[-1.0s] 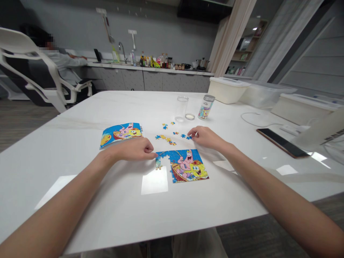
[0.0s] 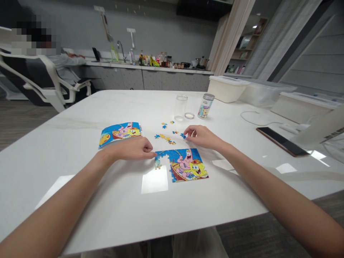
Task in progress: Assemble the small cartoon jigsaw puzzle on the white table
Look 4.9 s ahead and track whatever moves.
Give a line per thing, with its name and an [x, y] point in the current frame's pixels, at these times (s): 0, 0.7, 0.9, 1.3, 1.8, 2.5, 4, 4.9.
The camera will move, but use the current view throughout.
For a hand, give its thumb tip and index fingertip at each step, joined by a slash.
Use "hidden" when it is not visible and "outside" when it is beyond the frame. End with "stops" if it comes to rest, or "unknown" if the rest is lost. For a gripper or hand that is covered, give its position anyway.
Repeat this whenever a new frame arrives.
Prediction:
blue jigsaw piece: [183, 135] [177, 143] [177, 143] [178, 144] [178, 149] [179, 139] [182, 134] [169, 150]
right hand: [187, 139]/[184, 137] [178, 147]/[178, 145] [178, 147]/[179, 144] [179, 148]/[178, 144] [179, 151]/[172, 146] [180, 141]/[177, 139] [184, 136]/[181, 134] [169, 153]/[170, 152]

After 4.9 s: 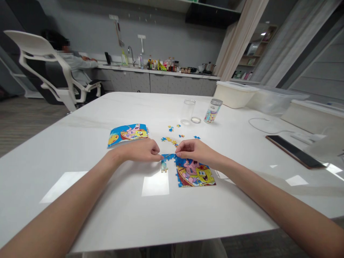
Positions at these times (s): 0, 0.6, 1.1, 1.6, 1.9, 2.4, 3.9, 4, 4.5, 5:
blue jigsaw piece: [176, 153] [176, 156] [176, 154] [174, 156] [170, 159] [168, 162] stops
right hand: [176, 156]/[177, 155] [177, 158]/[173, 153] [177, 157]/[175, 151] [175, 158]/[175, 154] [174, 160]/[171, 159] [172, 163]/[167, 163] [171, 164]/[173, 171] [171, 165]/[172, 172] [176, 160]/[172, 161] [172, 162]/[177, 168]

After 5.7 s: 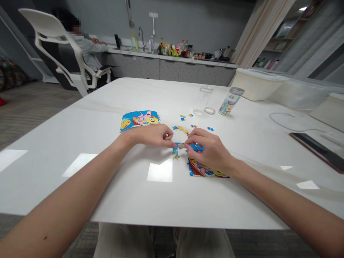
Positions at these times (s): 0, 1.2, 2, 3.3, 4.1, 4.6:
left hand: [177, 149]/[165, 143] [181, 141]/[177, 143] [174, 157]/[172, 154] [174, 156]/[172, 154] [174, 155]/[173, 154] [173, 152]/[175, 143]
right hand: [188, 145]/[185, 149] [184, 141]/[183, 143] [182, 150]/[181, 150] [189, 151]/[182, 154] [188, 153]/[179, 153] [197, 136]/[191, 137]

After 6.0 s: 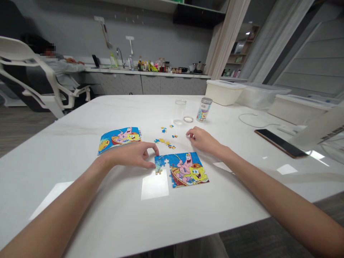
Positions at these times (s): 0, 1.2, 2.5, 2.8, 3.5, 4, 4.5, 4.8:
blue jigsaw piece: [190, 136] [182, 143] [166, 161] [166, 163] [166, 164] [166, 162] [166, 158] [167, 162]
right hand: [192, 138]/[186, 137] [182, 145]/[180, 146] [170, 159]/[167, 161] [173, 169]/[171, 174] [171, 164]/[165, 160] [167, 162]/[168, 162] [168, 161]/[166, 158] [167, 160]/[167, 161]

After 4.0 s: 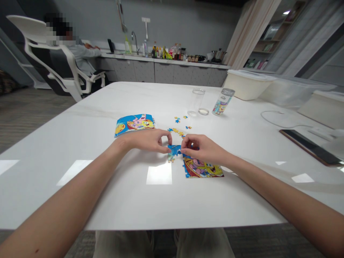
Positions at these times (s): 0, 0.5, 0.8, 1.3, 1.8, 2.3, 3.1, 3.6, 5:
left hand: [171, 152]/[170, 147] [171, 152]/[170, 147] [171, 153]/[170, 147] [170, 153]/[170, 147] [168, 156]/[170, 147] [167, 154]/[170, 146] [168, 153]/[170, 147] [168, 151]/[170, 146] [168, 137]/[169, 133]
right hand: [181, 151]/[181, 151] [182, 150]/[180, 147] [181, 149]/[180, 151] [181, 150]/[179, 150] [187, 156]/[184, 160] [185, 158]/[188, 164] [187, 154]/[184, 158] [190, 137]/[186, 138] [196, 132]/[192, 130]

